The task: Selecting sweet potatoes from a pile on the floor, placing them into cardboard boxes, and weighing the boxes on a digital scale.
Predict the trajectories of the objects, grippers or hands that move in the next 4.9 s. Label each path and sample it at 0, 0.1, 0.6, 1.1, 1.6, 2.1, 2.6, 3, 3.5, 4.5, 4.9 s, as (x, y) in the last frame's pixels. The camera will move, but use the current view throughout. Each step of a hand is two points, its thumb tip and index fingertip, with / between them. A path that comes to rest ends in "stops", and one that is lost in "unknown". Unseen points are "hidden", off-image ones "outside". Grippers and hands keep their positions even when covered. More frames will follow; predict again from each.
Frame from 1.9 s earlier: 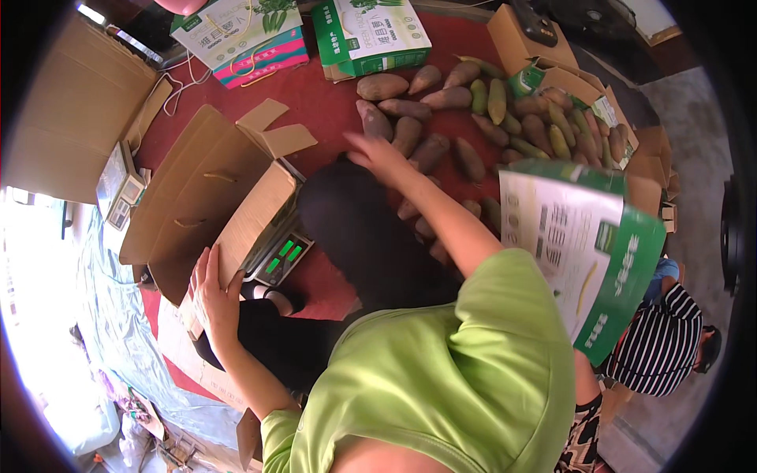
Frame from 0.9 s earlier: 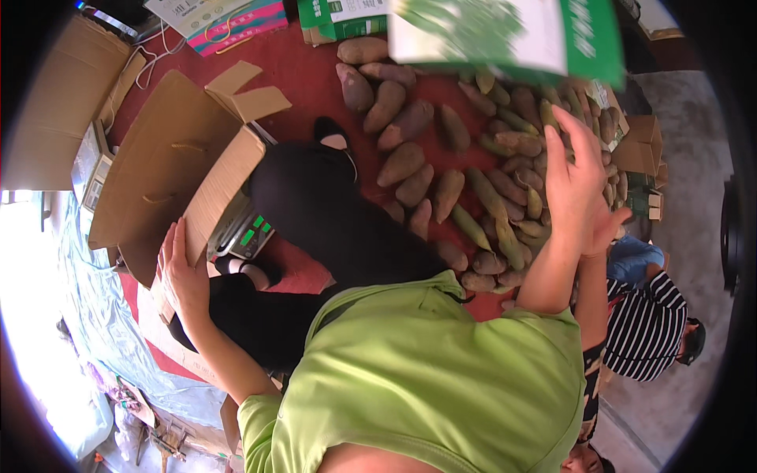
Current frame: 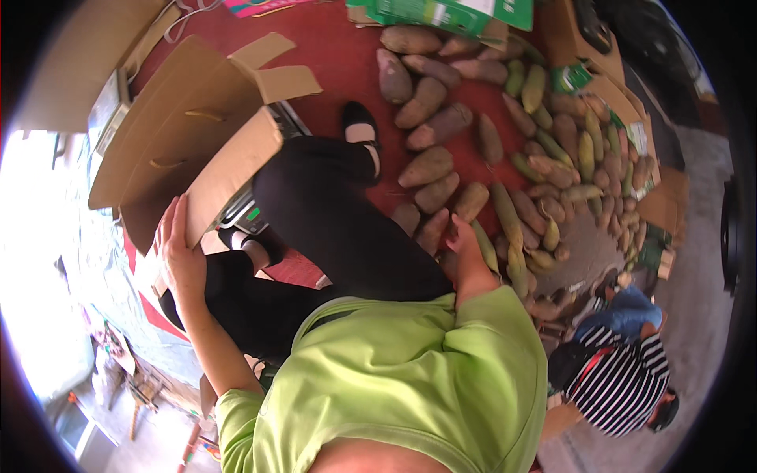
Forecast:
open green and white cardboard box: (195, 144) (199, 145) (192, 157) (181, 165) (186, 166) (173, 165) (190, 162) (194, 160) (187, 153) (177, 168) (182, 167)
brown sweet potato: (471, 202) (474, 204) (472, 196) (425, 114) (221, 120) hidden hidden hidden hidden hidden hidden
reddish sweet potato: (433, 232) (433, 232) (433, 232) (433, 232) (433, 232) (433, 232) (433, 232) (433, 232) (437, 222) (330, 38) (196, 110)
left hand: (188, 239)/(182, 195) (190, 237)/(186, 192) (193, 237)/(186, 195) (197, 231)/(188, 193) (196, 232)/(190, 193) (192, 233)/(191, 197) (192, 234)/(184, 194) (184, 242)/(181, 194) (186, 236)/(183, 195) (202, 230)/(190, 196) (202, 230)/(191, 194)
right hand: (453, 215)/(454, 218) (457, 212)/(457, 216) (467, 196)/(465, 204) (450, 137)/(447, 133) (216, 113)/(222, 79) (215, 140)/(210, 131) (398, 84)/(399, 72) (441, 220)/(448, 221) (431, 221)/(444, 216) (368, 36)/outside (194, 118)/(176, 82)

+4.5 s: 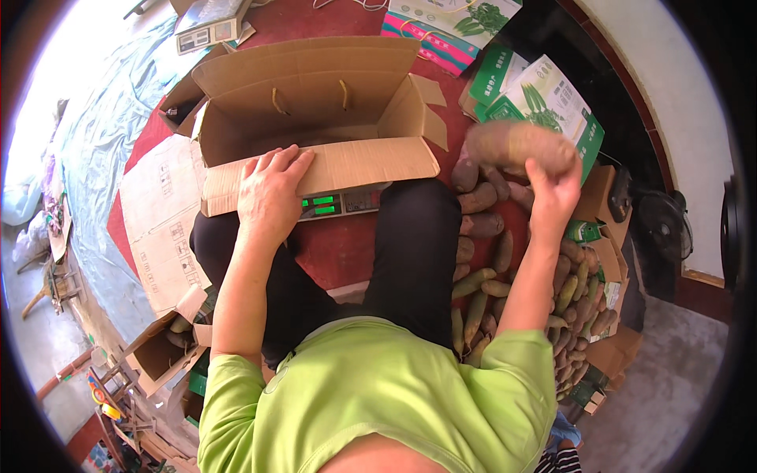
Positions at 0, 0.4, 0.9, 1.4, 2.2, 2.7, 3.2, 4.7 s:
open green and white cardboard box: (313, 121) (319, 123) (325, 116) (339, 120) (330, 117) (326, 116) stops
reddish sweet potato: (520, 147) (378, 96) (356, 119) stops
long green sweet potato: (473, 281) (473, 281) (473, 281) (473, 281) (476, 279) (478, 274) (492, 186) hidden
brown sweet potato: (460, 272) (460, 272) (460, 272) (460, 272) (460, 272) (460, 272) (460, 272) (438, 271)
left hand: (291, 189)/(307, 152) (290, 188)/(309, 152) (274, 184)/(298, 148) (279, 175)/(310, 145) (263, 177)/(293, 145) (272, 188)/(299, 151) (283, 186)/(305, 151) (274, 188)/(299, 154)
right hand: (532, 158)/(561, 135) (375, 100)/(383, 61) (415, 96)/(421, 71) (468, 299)/(468, 299) (450, 283)/(449, 289) (462, 273)/(459, 279) (481, 232)/(482, 215) (439, 267)/(438, 263)

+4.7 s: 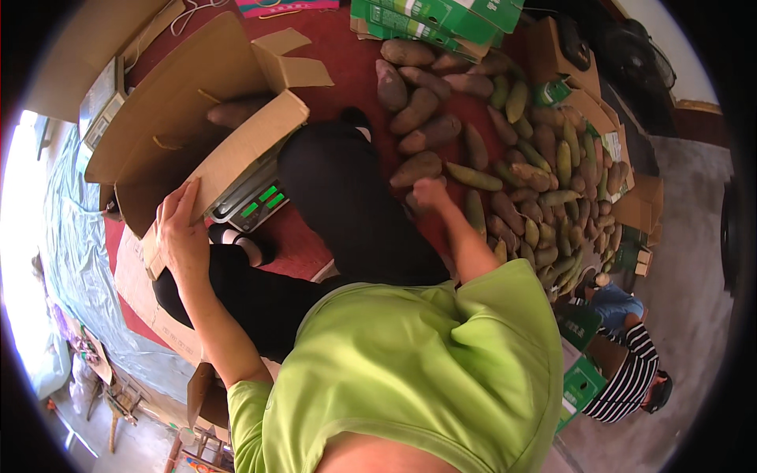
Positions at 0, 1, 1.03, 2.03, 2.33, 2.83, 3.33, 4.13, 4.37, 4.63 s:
open green and white cardboard box: (199, 136) (204, 130) (206, 128) (194, 138) (191, 144) (187, 148) (198, 149) (209, 130) (208, 129) (203, 129)
brown sweet potato: (419, 199) (436, 203) (439, 204) (439, 193) (418, 79) (215, 125) (201, 161) stops
plump dark brown sweet potato: (411, 208) (411, 208) (411, 208) (411, 208) (411, 208) (411, 208) (411, 208) (411, 208) (406, 209) (395, 206)
right hand: (418, 194)/(416, 191) (433, 213)/(452, 207) (433, 213)/(453, 208) (441, 195)/(442, 193) (423, 109)/(428, 76) (210, 134)/(200, 104) (195, 76)/(193, 63) (410, 229)/(416, 218) (399, 227)/(412, 207) (387, 220)/(399, 199)

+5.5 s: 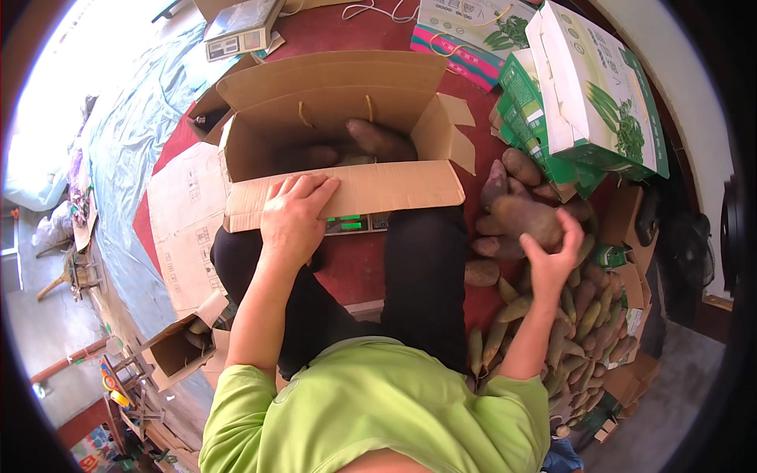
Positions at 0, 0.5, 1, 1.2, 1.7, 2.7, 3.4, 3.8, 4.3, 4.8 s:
open green and white cardboard box: (337, 140) (345, 141) (356, 145) (356, 144) (356, 140) (344, 142) (337, 146) (340, 152) (355, 149) (349, 155)
plump dark brown sweet potato: (526, 221) (394, 122) (397, 142) stops
long green sweet potato: hidden hidden (537, 286) (537, 286) (523, 272) (516, 270) (440, 126) (345, 142) stops
left hand: (317, 211)/(334, 181) (316, 210)/(334, 181) (306, 207)/(329, 177) (307, 205)/(328, 177) (303, 206)/(324, 176) (314, 207)/(331, 180) (315, 208)/(333, 180) (314, 206)/(334, 178) (306, 204)/(328, 176) (304, 195)/(320, 169)
right hand: (527, 239)/(558, 213) (403, 134)/(421, 88) (508, 192)/(508, 185) (480, 275)/(482, 271) (479, 282)/(480, 290) (513, 277)/(503, 282) (485, 151)/(483, 173) (418, 115)/(424, 114) (467, 287)/(466, 285) (449, 297)/(448, 295)

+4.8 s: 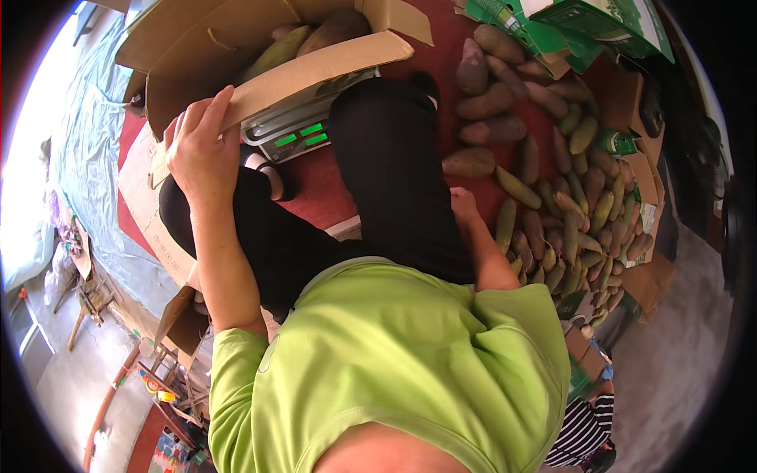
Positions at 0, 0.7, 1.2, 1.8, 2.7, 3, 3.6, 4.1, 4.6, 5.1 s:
open green and white cardboard box: (260, 61) (261, 46) (268, 50) (266, 69) (267, 56) (266, 50) (259, 55) (253, 48) (242, 54) (254, 44)
long green sweet potato: (518, 188) (518, 188) (518, 188) (528, 198) (519, 46) (267, 10) (241, 56) stops
left hand: (224, 123)/(230, 89) (215, 119)/(221, 90) (217, 129)/(224, 95) (226, 130)/(230, 96) (241, 127)/(240, 102) (244, 124)/(241, 102) (235, 123)/(236, 100) (180, 143)/(173, 129) (148, 172)/(131, 160) (265, 230)/(256, 223)
right hand: (444, 195)/(442, 192) (440, 198)/(440, 195) (496, 180)/(502, 161) (504, 185)/(505, 176) (590, 91)/(602, 81) outside (438, 187)/(441, 182) (439, 193)/(440, 189) (431, 191)/(432, 190) (390, 189)/(395, 190)

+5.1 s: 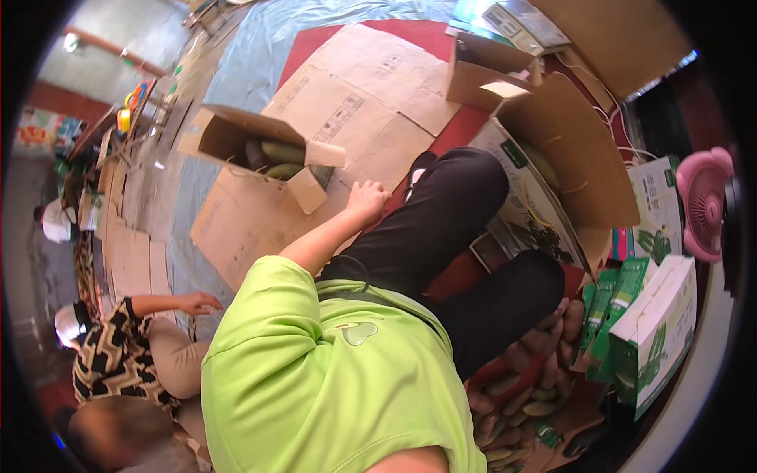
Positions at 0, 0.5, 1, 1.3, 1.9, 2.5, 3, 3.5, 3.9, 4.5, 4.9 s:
open green and white cardboard box: (556, 183) (556, 183) (556, 183) (556, 183) (556, 183) (556, 183) (556, 183) (556, 183) (557, 181) (526, 126) (350, 95)
open green and white cardboard box: (260, 151) (260, 151) (259, 144) (261, 146) (250, 175) (263, 179) (251, 158) stops
left hand: (383, 210)/(385, 199) (342, 194)/(331, 169) (316, 180)/(309, 156) (317, 164)/(313, 160) (261, 245)/(263, 241) (304, 240)/(309, 233) (509, 120)/(522, 97) (509, 143)/(537, 116) (528, 176)/(532, 172) (459, 105)/(459, 102) (272, 122)/(270, 123)
right hand: (446, 302)/(443, 305) (440, 300)/(439, 303) (427, 290)/(427, 293) (417, 281)/(417, 284) (417, 289)/(418, 291) (458, 329)/(456, 330) (480, 326)/(483, 324) (602, 282)/(610, 279) (615, 216)/(623, 212) (613, 119)/(618, 118) (427, 67)/(435, 62)

